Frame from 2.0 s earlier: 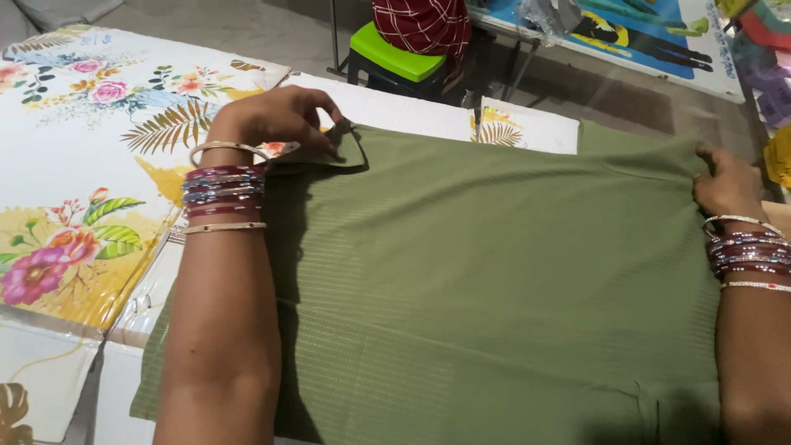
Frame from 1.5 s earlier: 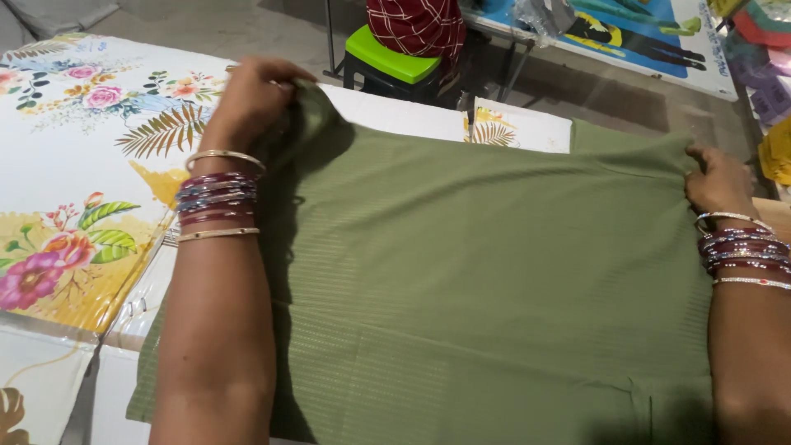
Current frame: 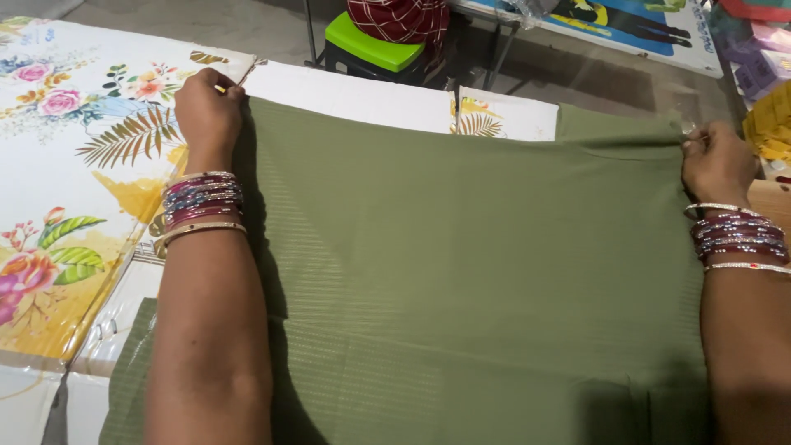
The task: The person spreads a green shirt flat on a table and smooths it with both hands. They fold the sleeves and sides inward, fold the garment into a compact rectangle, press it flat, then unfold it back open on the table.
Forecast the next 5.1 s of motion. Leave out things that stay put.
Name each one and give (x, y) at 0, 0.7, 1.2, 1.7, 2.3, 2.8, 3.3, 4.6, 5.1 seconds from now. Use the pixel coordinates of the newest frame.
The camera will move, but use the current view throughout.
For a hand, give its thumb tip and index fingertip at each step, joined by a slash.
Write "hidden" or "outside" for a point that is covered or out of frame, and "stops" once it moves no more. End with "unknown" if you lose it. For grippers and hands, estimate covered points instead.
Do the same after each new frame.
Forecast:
olive green shirt: (463, 303) (462, 297) (462, 301) (461, 297) (445, 295) (427, 310) (423, 292) (428, 294) (462, 286)
left hand: (239, 88)/(231, 87) (345, 135)/(341, 128) (380, 201)/(378, 136) (312, 247)/(301, 188) (327, 138)/(313, 109) (240, 127)/(227, 120) (227, 103)/(221, 101) (229, 106)/(227, 102) unknown
right hand: (687, 143)/(696, 141) (626, 130)/(634, 112) (512, 205)/(511, 152) (600, 282)/(602, 230) (572, 172)/(581, 150) (620, 124)/(635, 137) (625, 113)/(631, 110) (625, 88)/(635, 79) (763, 77)/(787, 47)

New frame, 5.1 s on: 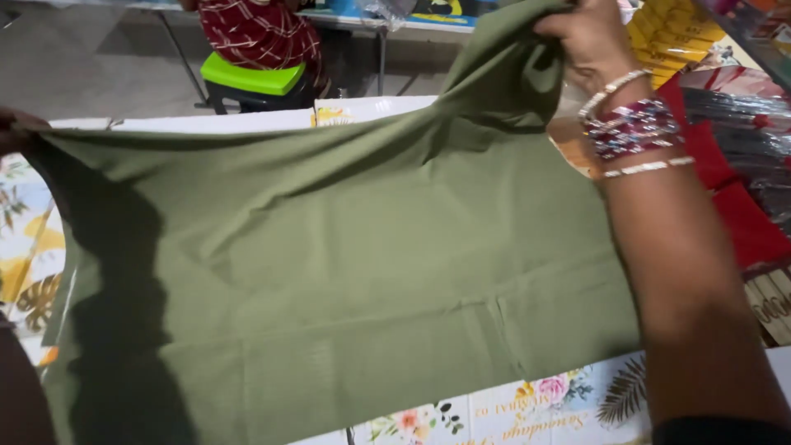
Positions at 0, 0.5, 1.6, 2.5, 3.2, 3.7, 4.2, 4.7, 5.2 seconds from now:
olive green shirt: (365, 278) (370, 302) (377, 298) (383, 299) (346, 314) (350, 314) (353, 311) (366, 303) (365, 299)
right hand: (531, 25)/outside (617, 214)/(636, 200) (533, 147)/(538, 144) (543, 146)/(545, 140) (490, 245)/(485, 214) (453, 239)/(451, 221) (130, 187)/(103, 159) (160, 136)/(62, 96) (153, 156)/(61, 108)

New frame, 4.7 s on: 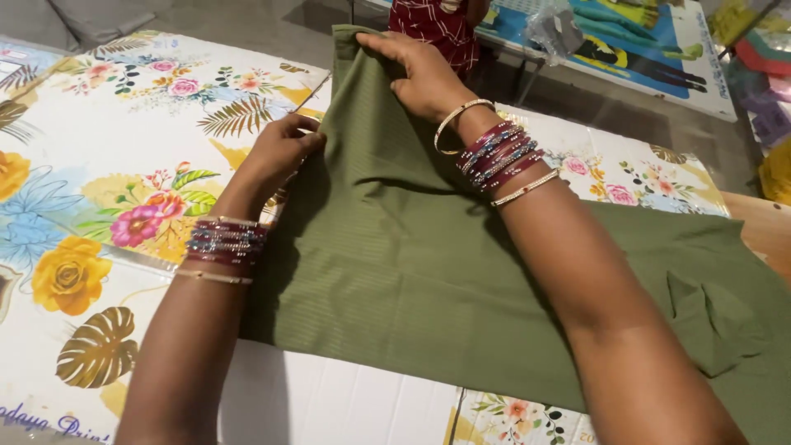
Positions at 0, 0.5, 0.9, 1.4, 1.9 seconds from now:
left hand: (317, 133)/(316, 128) (319, 131)/(312, 96) (339, 101)/(320, 46) (242, 58)/(224, 27) (270, 251)/(291, 236)
right hand: (397, 85)/(359, 34) (390, 98)/(356, 42) (386, 115)/(348, 67) (376, 118)/(345, 66) (373, 116)/(352, 49)

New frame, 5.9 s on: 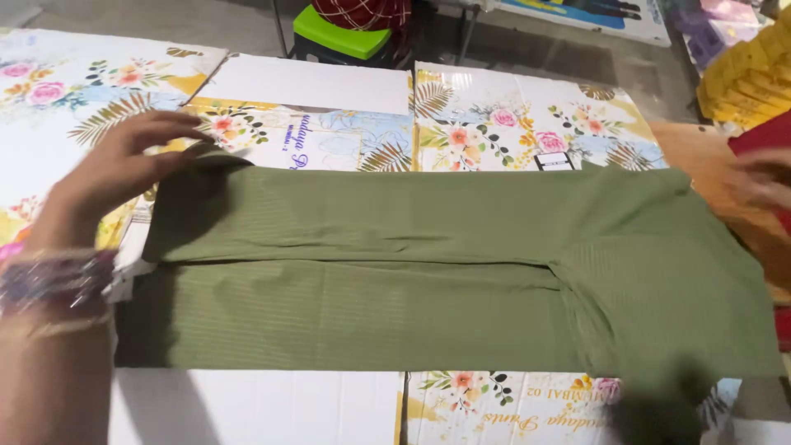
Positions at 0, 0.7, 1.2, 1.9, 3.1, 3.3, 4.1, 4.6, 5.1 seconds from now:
olive green shirt: (439, 266) (439, 266) (443, 267) (440, 274) (443, 278) (446, 276) (423, 270) (430, 267) (428, 263)
left hand: (189, 165)/(205, 142) (185, 136)/(173, 158) (184, 153)/(182, 159) (251, 213)/(248, 180) (198, 182)/(187, 169) (190, 168)/(188, 175) (288, 188)/(267, 134) (435, 223)/(422, 172) (202, 208)/(212, 179)

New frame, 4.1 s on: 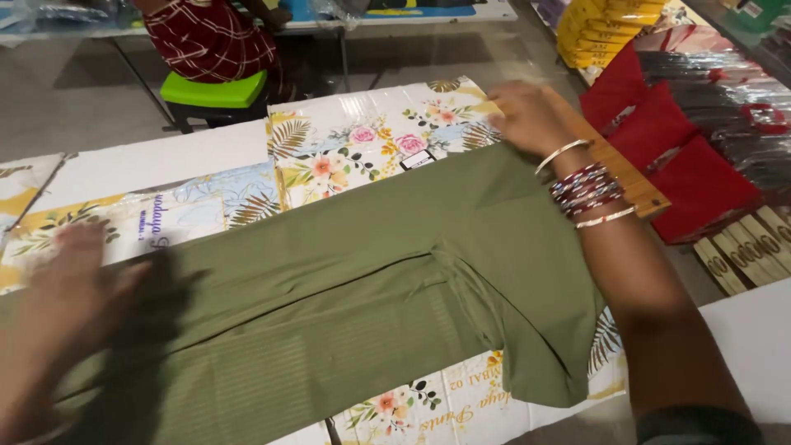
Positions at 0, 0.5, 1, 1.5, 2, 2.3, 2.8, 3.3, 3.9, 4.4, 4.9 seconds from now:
olive green shirt: (328, 294) (332, 290) (335, 284) (317, 293) (329, 286) (318, 300) (339, 295) (324, 297) (328, 289) (337, 289) (341, 284)
left hand: (143, 269)/(97, 222) (311, 250)/(286, 203) (66, 320)/(67, 285) (229, 287)/(198, 237) (48, 318)/outside (367, 358)/(386, 339) (548, 368)/(546, 360) (410, 126)/(419, 126) (374, 139)/(384, 140) (386, 136)/(359, 101) (406, 154)/(395, 134)
right hand: (486, 125)/(489, 108) (419, 209)/(404, 168) (515, 156)/(514, 125) (412, 208)/(395, 168) (549, 148)/(555, 113) (612, 258)/(597, 215) (586, 384)/(586, 350) (557, 246)/(567, 163) (484, 119)/(480, 121) (491, 153)/(485, 125) (484, 143)/(478, 112)

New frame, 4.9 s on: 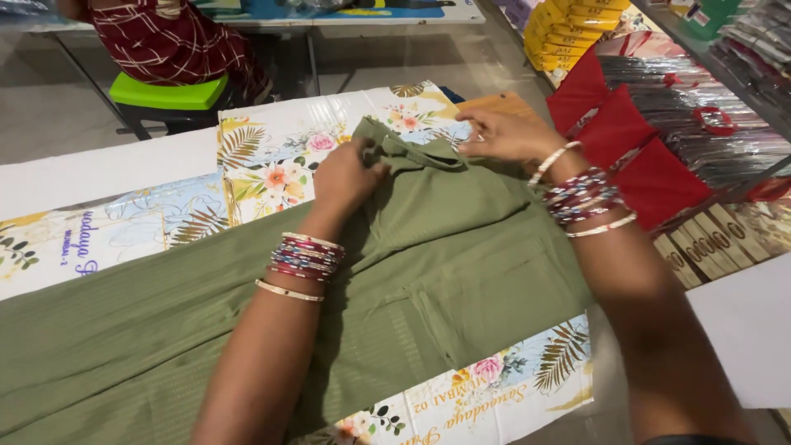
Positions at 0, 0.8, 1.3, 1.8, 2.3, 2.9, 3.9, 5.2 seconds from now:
olive green shirt: (315, 303) (312, 305) (312, 305) (314, 308) (307, 304) (311, 298) (307, 288) (302, 283)
left hand: (382, 167)/(370, 147) (353, 153)/(351, 136) (354, 155)/(335, 130) (345, 167)/(314, 123) (341, 150)/(350, 130) (357, 138)/(359, 116) (402, 178)/(401, 161) (437, 279)/(420, 245)
right hand: (461, 155)/(455, 124) (362, 106)/(360, 96) (407, 128)/(418, 118) (407, 126)/(418, 119) (414, 113)/(400, 97) (438, 99)/(422, 84) (473, 172)/(463, 157) (539, 242)/(528, 217)

